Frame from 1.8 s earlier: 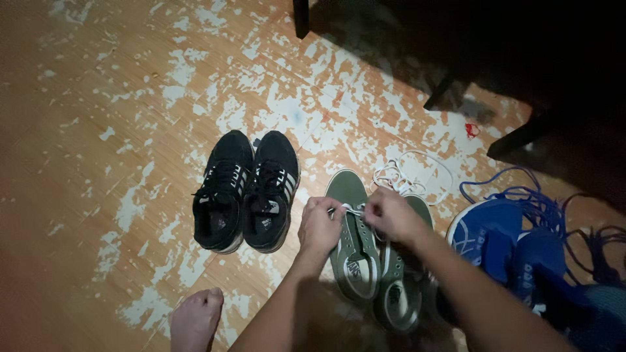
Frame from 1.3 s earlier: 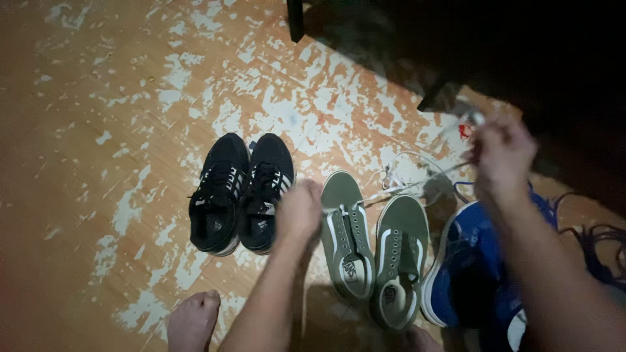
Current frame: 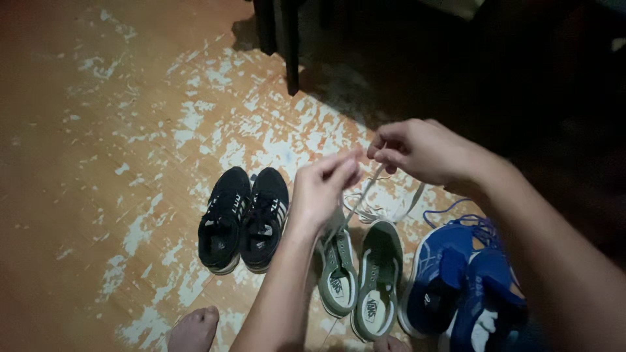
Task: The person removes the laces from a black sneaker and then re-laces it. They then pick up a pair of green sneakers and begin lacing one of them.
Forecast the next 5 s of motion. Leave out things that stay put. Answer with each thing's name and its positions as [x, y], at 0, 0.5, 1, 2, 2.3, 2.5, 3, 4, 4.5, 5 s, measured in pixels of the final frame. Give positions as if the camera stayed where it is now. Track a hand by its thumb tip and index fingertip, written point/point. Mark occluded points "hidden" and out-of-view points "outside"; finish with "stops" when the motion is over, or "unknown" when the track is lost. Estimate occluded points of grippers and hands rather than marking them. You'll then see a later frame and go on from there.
white shoelace: [370, 186] [370, 180] [375, 155] [357, 214] [357, 186] [358, 175] [358, 189] [358, 165] [360, 185] [371, 187]
left hand: [353, 163]/[360, 152] [390, 139]/[391, 121] [340, 148]/[335, 152] [366, 181]/[340, 171] [362, 190]/[363, 177] [328, 203]/[325, 206] [325, 237]/[322, 228] [324, 232]/[321, 221] [315, 242]/[312, 241] [333, 253]/[304, 232]
right hand: [377, 158]/[379, 158] [389, 154]/[403, 134] [514, 118]/[513, 112] [372, 192]/[373, 182] [379, 168]/[384, 167] [415, 134]/[416, 134] [389, 151]/[400, 146] [422, 96]/[417, 94] [426, 118]/[413, 99] [454, 143]/[439, 112]

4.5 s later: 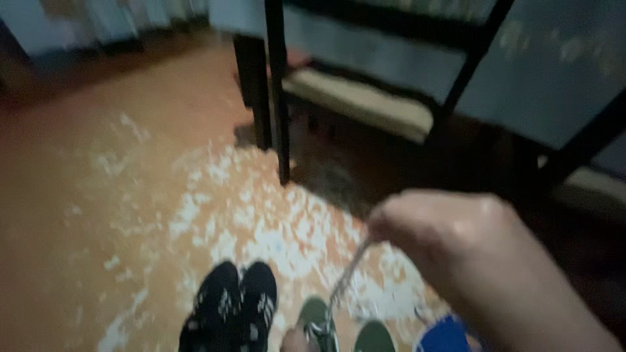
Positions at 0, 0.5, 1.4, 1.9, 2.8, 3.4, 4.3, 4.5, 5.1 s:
green sneaker with white stripe: [316, 329] [316, 329] [316, 329] [316, 329] [316, 329] [316, 329] [316, 329] outside [320, 245]
white shoelace: [347, 274] [356, 278] [359, 330] [368, 341] outside [382, 340] outside outside outside
left hand: [306, 329]/[303, 328] [325, 343]/[295, 319] outside/[320, 333] [318, 335]/[322, 330] outside [331, 341]/outside outside outside/[332, 349] [287, 278]/[317, 258]
right hand: [383, 248]/[373, 231] [402, 272]/[391, 245] outside outside outside outside outside outside outside/[411, 349]

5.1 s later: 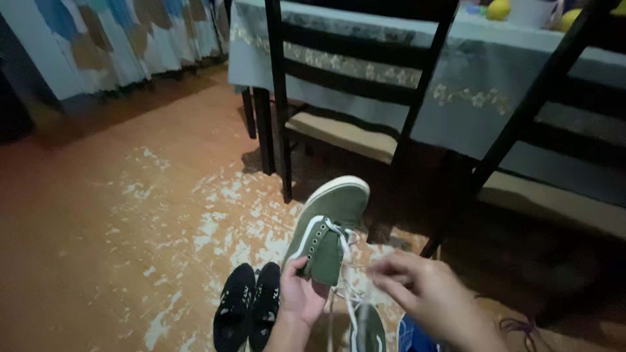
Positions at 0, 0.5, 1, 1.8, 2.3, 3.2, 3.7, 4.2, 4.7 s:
green sneaker with white stripe: [324, 234] [381, 255] [354, 268] [341, 262] [317, 265] [328, 271] [334, 273] [325, 276] [327, 276]
white shoelace: [346, 269] [390, 254] [385, 272] [362, 265] [357, 267] [368, 268] [365, 252] [366, 259] [362, 269]
left hand: [303, 258]/[322, 247] [335, 255]/[371, 245] [350, 271]/[377, 266] [316, 268]/[343, 247] [315, 272]/[345, 256] [325, 280]/[353, 262] [324, 277]/[353, 258] [330, 278]/[359, 269] [347, 275]/[362, 279]
right hand: [373, 280]/[366, 266] [395, 250]/[395, 238] [385, 263]/[392, 258] [377, 249]/[381, 249] [370, 264]/[373, 259] [369, 266]/[381, 260] [368, 260]/[374, 251] [369, 261]/[374, 249] [365, 269]/[366, 250]

